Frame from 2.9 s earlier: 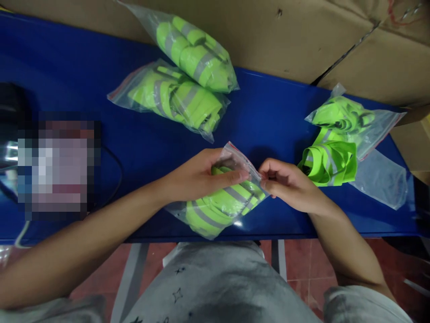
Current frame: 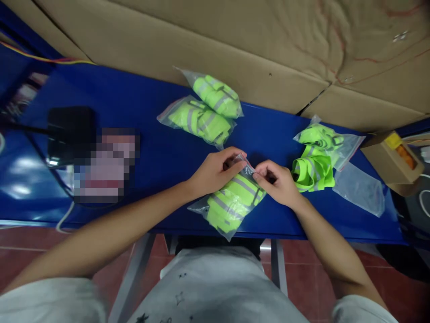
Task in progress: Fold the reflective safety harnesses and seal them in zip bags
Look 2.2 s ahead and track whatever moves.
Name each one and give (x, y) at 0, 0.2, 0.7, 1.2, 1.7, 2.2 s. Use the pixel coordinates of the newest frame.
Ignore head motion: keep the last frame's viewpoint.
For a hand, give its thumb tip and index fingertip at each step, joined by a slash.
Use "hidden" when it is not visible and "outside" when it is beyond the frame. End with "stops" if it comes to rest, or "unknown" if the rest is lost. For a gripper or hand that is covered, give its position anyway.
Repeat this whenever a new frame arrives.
zip bag with folded neon harness: (230, 199) (232, 202) (232, 176) (235, 172) (240, 175) (238, 175)
left hand: (248, 164)/(247, 159) (252, 172)/(243, 170) (235, 149)/(231, 143) (235, 149)/(233, 138) (253, 152)/(253, 142) (260, 147)/(258, 139)
right hand: (255, 176)/(255, 175) (255, 177)/(255, 176) (266, 164)/(259, 154) (258, 165)/(258, 153) (258, 148)/(261, 138) (255, 142)/(256, 136)

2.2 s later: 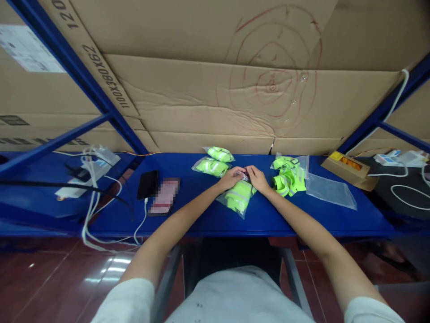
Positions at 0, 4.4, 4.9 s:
left hand: (246, 174)/(245, 170) (193, 246)/(195, 249) (227, 199)/(230, 186)

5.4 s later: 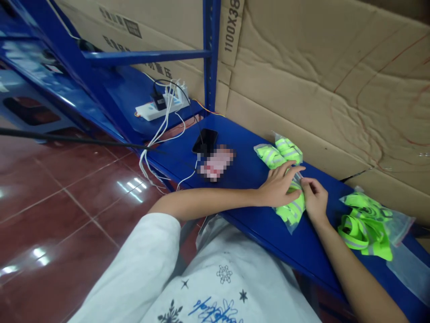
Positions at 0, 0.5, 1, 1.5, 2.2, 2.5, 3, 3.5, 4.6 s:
zip bag with folded neon harness: (291, 205) (288, 209) (278, 200) (254, 217) (251, 131) (248, 134) stops
neon reflective harness with black buckle: (366, 233) (366, 233) (366, 233) (366, 233) (366, 233) (366, 233) (364, 234) (314, 208) (283, 194)
left hand: (300, 192)/(304, 169) (312, 203)/(310, 185) (301, 180)/(298, 184) (256, 176)/(263, 183) (245, 202)/(252, 186) (242, 203)/(249, 195) (244, 204)/(251, 204) (242, 208)/(247, 207) (238, 191)/(244, 177)
right hand: (303, 180)/(300, 182) (307, 192)/(304, 188) (307, 186)/(304, 189) (281, 198)/(283, 205) (274, 120)/(270, 121) (288, 134)/(289, 127) (364, 214)/(378, 213) (341, 196)/(340, 193) (337, 196)/(334, 189)

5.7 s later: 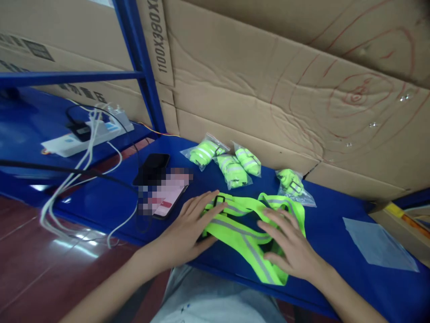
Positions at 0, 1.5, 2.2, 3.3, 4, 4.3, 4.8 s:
neon reflective harness with black buckle: (255, 231) (258, 221) (285, 219) (296, 232) (295, 225) (300, 230) (298, 228)
left hand: (211, 230)/(227, 207) (219, 253)/(212, 239) (249, 213)/(259, 203) (275, 221)/(266, 231) (263, 225)/(257, 213) (259, 233)/(251, 217) (253, 229)/(246, 219)
right hand: (263, 251)/(259, 223) (292, 229)/(277, 220) (258, 270)/(245, 271) (279, 230)/(289, 228) (287, 224)/(293, 233) (259, 242)/(262, 211) (258, 239)/(263, 213)

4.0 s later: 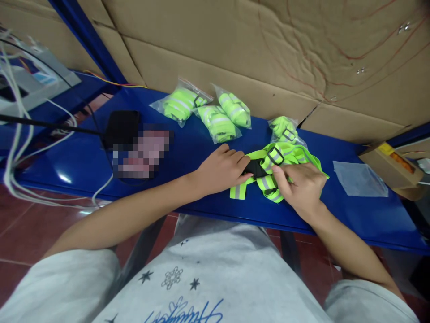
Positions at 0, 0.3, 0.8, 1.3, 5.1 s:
neon reflective harness with black buckle: (281, 167) (286, 171) (285, 170) (287, 170) (248, 167)
left hand: (250, 174)/(244, 163) (247, 181)/(239, 168) (241, 179)/(234, 170) (238, 181)/(231, 174) unknown
right hand: (274, 169)/(280, 177) (246, 189)/(249, 161) (246, 186)/(250, 163) (243, 191)/(249, 166) (391, 133)/(382, 135)

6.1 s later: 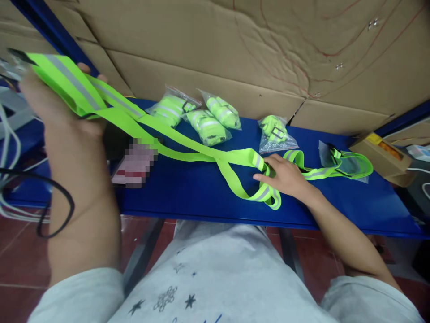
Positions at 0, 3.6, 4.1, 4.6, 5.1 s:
neon reflective harness with black buckle: (239, 167) (245, 161) (248, 156) (243, 152) (247, 155)
right hand: (255, 174)/(261, 164) (336, 146)/(322, 149) (287, 150)/(283, 150) (256, 139)/(261, 140) (272, 132)/(273, 129)

